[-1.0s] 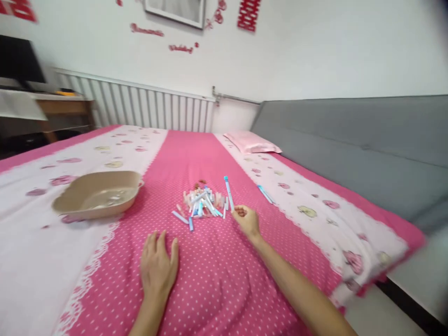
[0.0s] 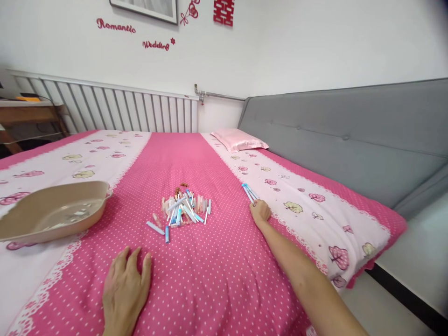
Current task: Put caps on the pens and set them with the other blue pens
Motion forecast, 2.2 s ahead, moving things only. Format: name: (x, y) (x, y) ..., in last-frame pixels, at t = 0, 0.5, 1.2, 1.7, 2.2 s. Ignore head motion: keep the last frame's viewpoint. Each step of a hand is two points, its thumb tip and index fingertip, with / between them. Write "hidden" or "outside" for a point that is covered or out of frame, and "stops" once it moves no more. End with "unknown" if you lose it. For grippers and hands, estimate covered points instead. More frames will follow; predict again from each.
right hand: (252, 202)/(255, 204) (254, 201)/(254, 200) (254, 201)/(254, 199) (253, 200)/(264, 198) (255, 201)/(263, 197)

